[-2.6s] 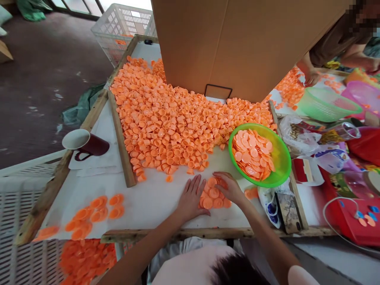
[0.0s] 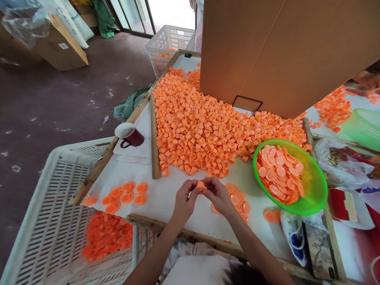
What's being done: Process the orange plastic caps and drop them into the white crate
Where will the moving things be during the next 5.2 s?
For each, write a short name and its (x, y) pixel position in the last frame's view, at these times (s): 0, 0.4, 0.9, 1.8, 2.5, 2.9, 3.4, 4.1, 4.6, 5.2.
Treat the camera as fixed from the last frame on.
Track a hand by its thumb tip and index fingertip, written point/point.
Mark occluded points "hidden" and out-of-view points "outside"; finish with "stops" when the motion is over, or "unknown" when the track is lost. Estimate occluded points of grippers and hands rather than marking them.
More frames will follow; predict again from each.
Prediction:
orange plastic cap: (201, 188) (203, 187) (142, 190) hidden hidden hidden hidden hidden hidden hidden
orange plastic disc: (201, 186) (204, 186) (142, 190) hidden hidden hidden hidden hidden hidden hidden
orange plastic cap: hidden hidden hidden (209, 190) (210, 192) (209, 189) (204, 195) (199, 207) (197, 204) (133, 186)
orange plastic disc: hidden hidden (266, 172) (213, 187) (211, 189) (210, 187) (204, 193) (199, 205) (197, 202) (133, 186)
left hand: (201, 189)/(202, 189) (203, 188)/(203, 186) (148, 189)/(146, 181) (208, 187)/(212, 184) (210, 190)/(213, 183) (212, 190)/(209, 178) (204, 193)/(204, 190) (200, 200)/(198, 203) (198, 199)/(197, 204) (137, 187)/(134, 181)
right hand: (203, 191)/(204, 185) (209, 185)/(208, 181) (257, 174)/(256, 170) (217, 187)/(217, 184) (213, 193)/(211, 179) (213, 190)/(212, 179) (206, 197)/(205, 190) (202, 204)/(203, 207) (199, 210)/(201, 206) (269, 174)/(272, 171)

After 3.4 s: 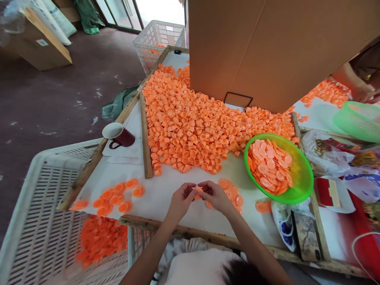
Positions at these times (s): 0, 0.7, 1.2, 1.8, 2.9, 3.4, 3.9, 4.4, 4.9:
orange plastic cap: (197, 192) (193, 204) (191, 201) (124, 188) hidden hidden hidden hidden hidden
orange plastic disc: (198, 190) (194, 203) (192, 200) (124, 188) hidden hidden hidden hidden hidden
orange plastic disc: hidden hidden hidden hidden (205, 196) (191, 198) (191, 198) (191, 197) (194, 197)
left hand: (197, 191)/(197, 187) (194, 198)/(192, 200) (192, 197)/(191, 201) (128, 189)/(125, 183) (193, 187)/(187, 191) (190, 194)/(191, 196) (191, 193)/(190, 198) (189, 196)/(190, 198) (193, 197)/(193, 197)
right hand: (200, 194)/(199, 187) (196, 201)/(197, 204) (194, 207)/(196, 203) (260, 168)/(263, 164) (206, 194)/(206, 191) (190, 196)/(192, 196) (190, 195)/(193, 196) (192, 198)/(194, 198) (197, 197)/(198, 198)

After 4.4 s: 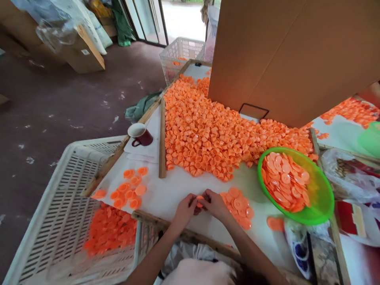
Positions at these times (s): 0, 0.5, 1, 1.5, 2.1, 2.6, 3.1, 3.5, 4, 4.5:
orange plastic cap: (199, 203) (204, 203) (203, 203) (203, 202) (186, 193) hidden hidden hidden hidden hidden
orange plastic disc: (200, 200) (204, 201) (203, 200) (204, 200) (187, 193) hidden hidden hidden hidden hidden
orange plastic cap: hidden hidden hidden hidden hidden (195, 169) (206, 185) (202, 203) (203, 208) (204, 208)
orange plastic disc: hidden hidden hidden hidden hidden (237, 192) (228, 189) (204, 202) stops
left hand: (199, 199)/(199, 201) (202, 201)/(202, 201) (203, 199)/(200, 200) (202, 198)/(200, 201) (184, 192)/(184, 192) (201, 174)/(198, 168) (204, 187)/(207, 183) (199, 206)/(203, 204) (203, 204)/(203, 204) (204, 206)/(205, 205)
right hand: (201, 201)/(203, 201) (206, 201)/(207, 202) (206, 201)/(207, 201) (203, 205)/(205, 198) (211, 195)/(213, 193) (239, 194)/(236, 188) (229, 189)/(230, 190) (204, 203)/(205, 203) (203, 206)/(206, 205) (204, 208)/(208, 206)

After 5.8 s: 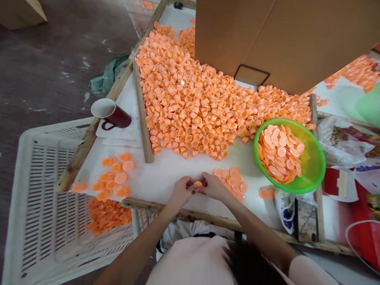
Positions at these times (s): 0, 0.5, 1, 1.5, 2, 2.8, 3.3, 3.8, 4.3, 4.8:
orange plastic cap: hidden hidden (185, 152) (198, 170) (200, 177) (196, 167) (191, 172) hidden hidden hidden
orange plastic disc: hidden hidden (221, 169) (210, 173) (203, 175) (197, 165) (193, 171) hidden hidden hidden
orange plastic cap: hidden hidden hidden hidden hidden hidden hidden hidden (174, 155) (199, 173)
orange plastic disc: hidden hidden hidden hidden hidden hidden hidden (224, 172) (220, 176) (202, 171)
left hand: (197, 185)/(197, 185) (187, 184)/(187, 180) (185, 160)/(192, 154) (197, 166)/(196, 170) (199, 169)/(200, 172) (195, 169)/(192, 162) (191, 177)/(187, 170) (160, 166)/(162, 158) (175, 157)/(174, 152) (196, 164)/(195, 175)
right hand: (196, 189)/(200, 185) (200, 181)/(203, 182) (221, 170)/(218, 167) (214, 171)/(213, 171) (204, 175)/(208, 174) (198, 171)/(199, 161) (196, 174)/(197, 169) (222, 170)/(221, 165) (220, 177)/(220, 176) (202, 175)/(205, 172)

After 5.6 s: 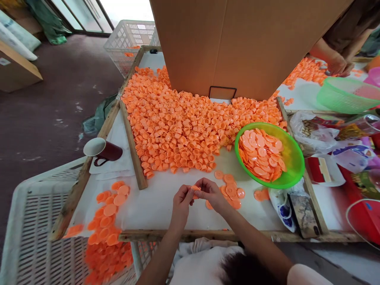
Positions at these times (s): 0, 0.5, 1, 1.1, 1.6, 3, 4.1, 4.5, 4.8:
orange plastic cap: (194, 191) (192, 191) (122, 192) hidden hidden hidden hidden hidden hidden
orange plastic disc: (195, 188) (193, 189) (124, 190) (124, 190) (124, 190) (124, 190) hidden hidden hidden
orange plastic cap: hidden hidden hidden hidden (176, 182) (200, 185) (199, 191) (178, 189) hidden
orange plastic disc: hidden hidden (219, 174) (219, 174) (211, 182) (202, 184) (200, 189) (178, 188) hidden
left hand: (193, 189)/(195, 193) (191, 189)/(193, 194) (131, 194)/(128, 190) (149, 186)/(148, 183) (176, 179)/(175, 177) (197, 183)/(198, 181) (198, 188)/(199, 186) (180, 191)/(178, 188) (121, 207)/(118, 202)
right hand: (196, 192)/(197, 188) (189, 195)/(193, 189) (224, 175)/(222, 171) (224, 175)/(223, 173) (215, 183)/(213, 178) (202, 185)/(202, 180) (200, 192)/(201, 186) (197, 193)/(198, 183) (227, 179)/(225, 173)

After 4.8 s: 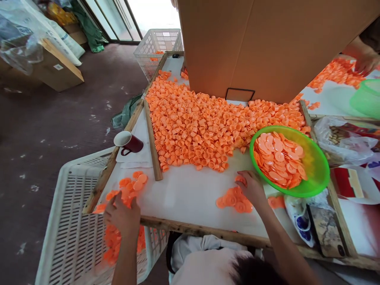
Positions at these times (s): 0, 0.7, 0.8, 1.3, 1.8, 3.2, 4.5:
orange plastic cap: hidden (197, 170) (196, 171) (210, 179) (208, 179) (209, 185) hidden
orange plastic disc: hidden (241, 179) (236, 181) (213, 179) (210, 178) (210, 183) hidden
left hand: (140, 192)/(138, 188) (198, 172)/(197, 167) (198, 173)/(196, 168) (210, 183)/(214, 177) (212, 182)/(207, 172) (212, 182)/(210, 182) (118, 199)/(113, 197)
right hand: (238, 180)/(237, 174) (239, 181)/(239, 181) (235, 179)/(235, 180) (214, 179)/(211, 171) (216, 185)/(212, 171) (213, 180)/(211, 179) (239, 181)/(236, 176)

